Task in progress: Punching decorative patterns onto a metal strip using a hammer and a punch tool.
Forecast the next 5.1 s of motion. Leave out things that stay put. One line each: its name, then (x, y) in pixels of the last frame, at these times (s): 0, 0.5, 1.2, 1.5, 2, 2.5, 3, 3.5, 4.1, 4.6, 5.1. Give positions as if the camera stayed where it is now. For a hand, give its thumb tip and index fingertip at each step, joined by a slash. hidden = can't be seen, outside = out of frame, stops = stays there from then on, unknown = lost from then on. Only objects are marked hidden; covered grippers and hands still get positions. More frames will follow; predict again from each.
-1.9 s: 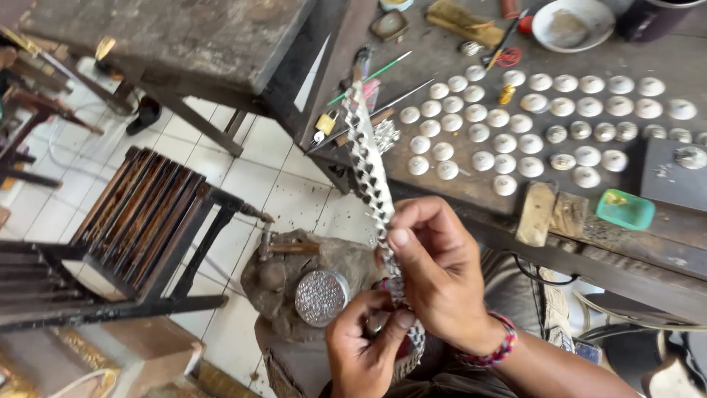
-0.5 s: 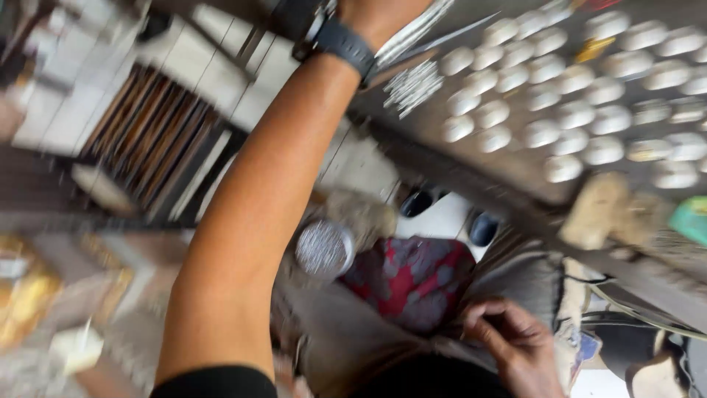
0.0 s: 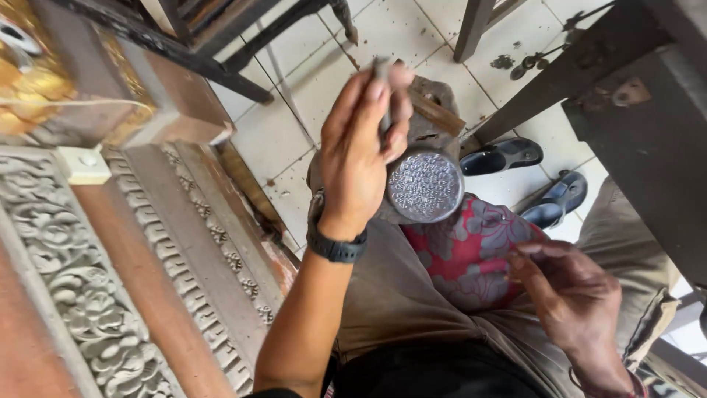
steel punch tool: (382, 88) (345, 135) (349, 145) (349, 144) (342, 150) (344, 154) (344, 154) (338, 154) stops
left hand: (387, 90)/(415, 77) (352, 140)/(360, 150) (351, 150)/(365, 152) (351, 148)/(366, 153) (349, 150)/(362, 160) (350, 153)/(363, 163) (350, 154)/(364, 163) (345, 153)/(358, 163) stops
right hand: (516, 260)/(518, 252) (446, 190)/(442, 184) (470, 168)/(467, 162) (466, 189)/(459, 186) (446, 173)/(440, 172) (433, 193)/(426, 190) (435, 182)/(425, 182) (430, 171)/(420, 173) (399, 173)/(393, 177) (400, 173)/(391, 169) (415, 148)/(411, 143)

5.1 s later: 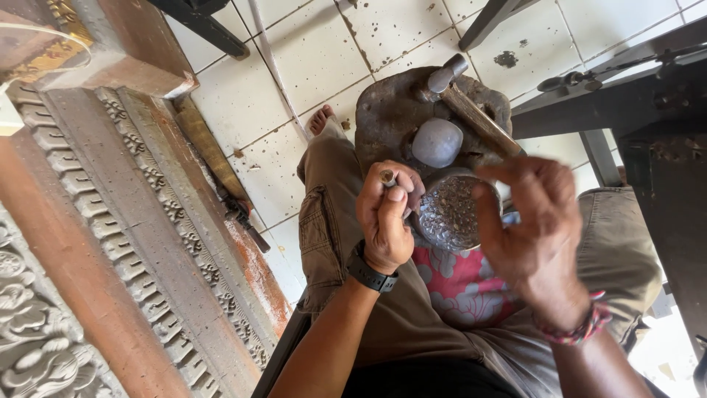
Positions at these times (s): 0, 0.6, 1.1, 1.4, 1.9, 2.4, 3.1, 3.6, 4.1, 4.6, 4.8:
steel punch tool: (389, 180) (405, 200) (457, 226) (465, 234) (469, 236) (473, 245) (478, 246) (480, 247) (470, 250) (464, 251) (461, 251)
ball-peen hammer with wooden handle: (470, 109) (516, 81) (602, 273) (581, 292) (571, 291) (579, 294) (530, 264) (505, 268) (547, 268) (502, 249) outside
left hand: (396, 187)/(410, 193) (388, 188)/(410, 177) (454, 229)/(457, 206) (469, 243)/(477, 223) (472, 242)/(482, 228) (468, 244)/(489, 233) (474, 247)/(489, 232) (473, 248)/(491, 233) (469, 254)/(477, 238) (457, 257)/(466, 241) (454, 256)/(465, 239)
right hand: (483, 184)/(482, 178) (532, 110)/(530, 118) (628, 302)/(595, 288) (603, 320)/(576, 310) (590, 317)/(572, 298) (586, 330)/(583, 299) (547, 313)/(554, 275) (519, 313)/(516, 270) (553, 312)/(573, 285) (485, 287)/(507, 272) (627, 323)/(648, 297)

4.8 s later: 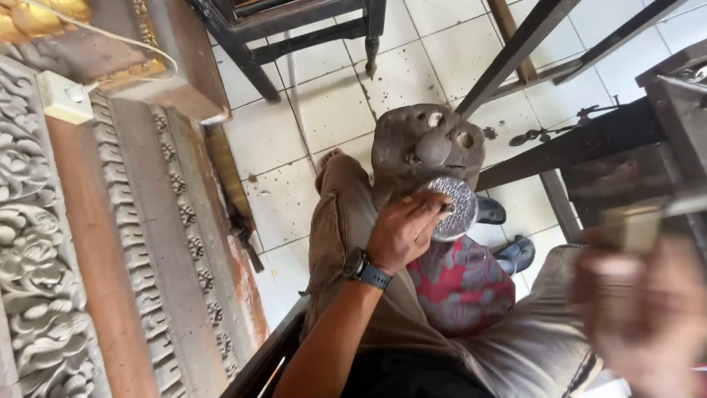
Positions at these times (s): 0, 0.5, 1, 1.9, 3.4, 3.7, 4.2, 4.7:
steel punch tool: (447, 207) (448, 187) (447, 197) (428, 207) (418, 195) (396, 179) (443, 168) (466, 167)
ball-peen hammer with wooden handle: (638, 234) (572, 219) (527, 243) (515, 200) (473, 217) (526, 267) (555, 315) (541, 311)
left hand: (442, 211)/(451, 197) (438, 209)/(448, 191) (439, 212)/(447, 193) (467, 228)/(427, 207) (456, 220)/(417, 195) (401, 180)/(406, 189) (428, 154)/(439, 152) (468, 176)/(468, 161)
right hand: (558, 250)/(572, 236) (526, 253)/(551, 260) (510, 270)/(511, 266) (477, 217)/(496, 223) (476, 233)/(486, 237) (514, 278)/(521, 289) (549, 322)/(547, 341) (534, 321)/(541, 335)

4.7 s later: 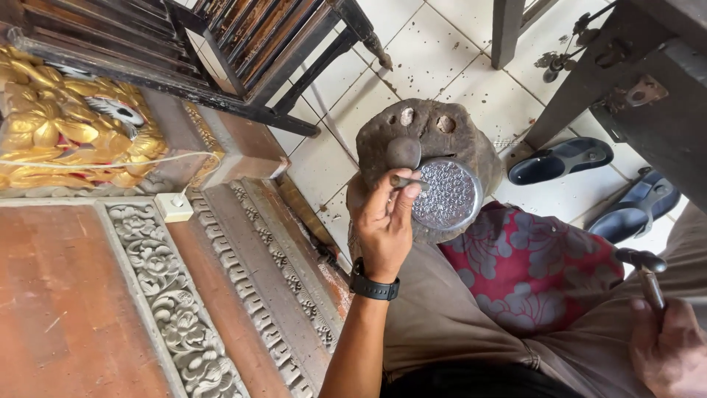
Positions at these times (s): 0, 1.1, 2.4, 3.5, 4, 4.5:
steel punch tool: (409, 182) (428, 203) (411, 200) (427, 188) (411, 202) (423, 213)
left hand: (412, 191)/(410, 175) (431, 203)/(425, 184) (417, 204)/(417, 193) (433, 196)/(431, 179) (418, 210)/(416, 193) (431, 216)/(430, 206)

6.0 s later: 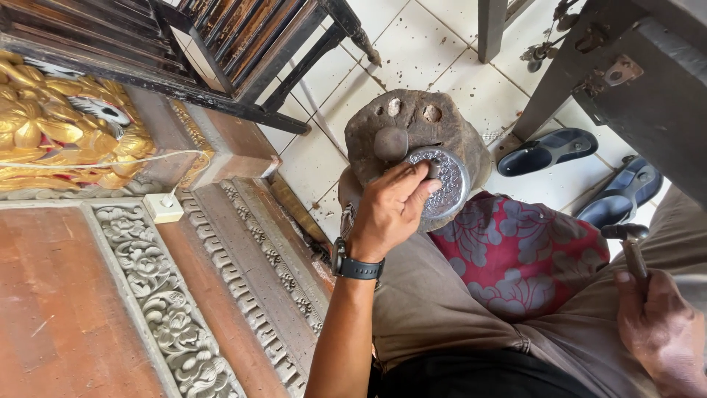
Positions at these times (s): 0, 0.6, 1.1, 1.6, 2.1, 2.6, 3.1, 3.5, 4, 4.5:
steel punch tool: (433, 170) (410, 201) (437, 193) (427, 191) (437, 203) (434, 198) (419, 203) (432, 199) (424, 202) (429, 210)
left hand: (436, 182)/(432, 172) (421, 194)/(422, 187) (428, 188)/(434, 190) (425, 198)/(430, 189) (420, 190)/(434, 194) (424, 189)/(435, 194) (413, 200)/(423, 198) (423, 189)/(432, 196) (419, 200)/(430, 197) (423, 193)/(429, 205)

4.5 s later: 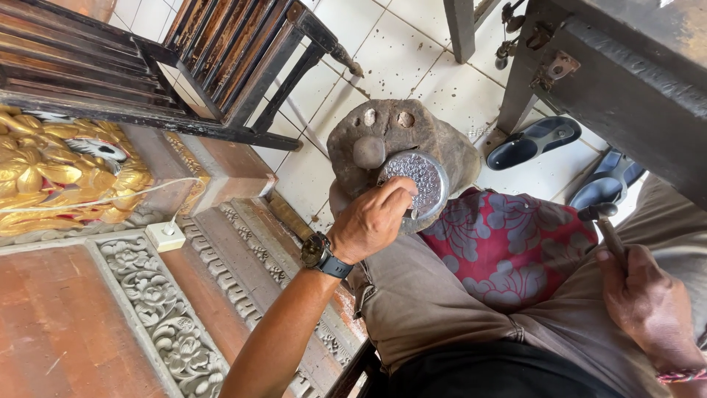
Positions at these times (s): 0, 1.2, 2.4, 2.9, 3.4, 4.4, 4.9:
steel punch tool: (408, 211) (399, 202) (334, 179) (370, 223) (373, 221) (349, 227) (395, 195)
ball-peen hammer with wooden handle: (610, 238) (612, 238) (614, 233) (516, 195) (472, 192) (625, 248) (654, 232)
left hand: (400, 196)/(407, 207) (392, 202)/(402, 198) (359, 168)/(357, 182) (413, 222)/(375, 222) (404, 217)/(373, 223) (355, 203)/(352, 227) (392, 190)/(396, 193)
right hand: (602, 258)/(629, 273) (603, 258)/(631, 274) (606, 267)/(612, 256) (542, 220)/(552, 213) (474, 220)/(499, 219) (617, 265)/(636, 277) (644, 258)/(653, 264)

